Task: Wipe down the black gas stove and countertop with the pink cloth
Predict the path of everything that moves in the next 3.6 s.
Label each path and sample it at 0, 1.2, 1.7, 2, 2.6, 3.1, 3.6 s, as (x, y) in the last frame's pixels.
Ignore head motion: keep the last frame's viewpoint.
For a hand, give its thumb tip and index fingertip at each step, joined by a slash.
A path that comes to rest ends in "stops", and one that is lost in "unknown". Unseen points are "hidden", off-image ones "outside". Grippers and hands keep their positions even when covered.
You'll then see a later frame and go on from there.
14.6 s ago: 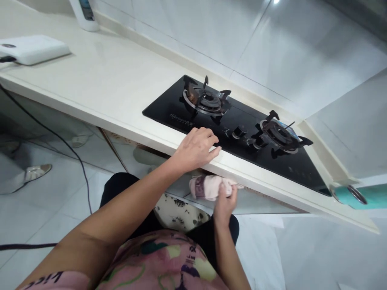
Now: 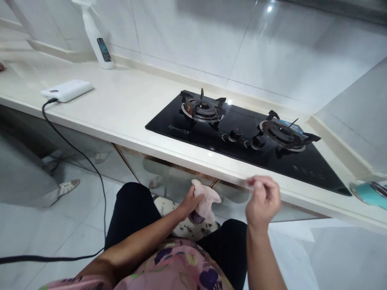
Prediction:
pink cloth with purple patch: (204, 203) (208, 206) (203, 213) (198, 218) (200, 212) (198, 190) (266, 206)
left hand: (205, 196)/(200, 191) (214, 196)/(214, 195) (208, 202)/(207, 202) (206, 204)/(204, 205) (205, 206)/(207, 200) (203, 172)/(209, 170) (190, 135)/(192, 135)
right hand: (253, 182)/(248, 182) (217, 184)/(217, 191) unknown

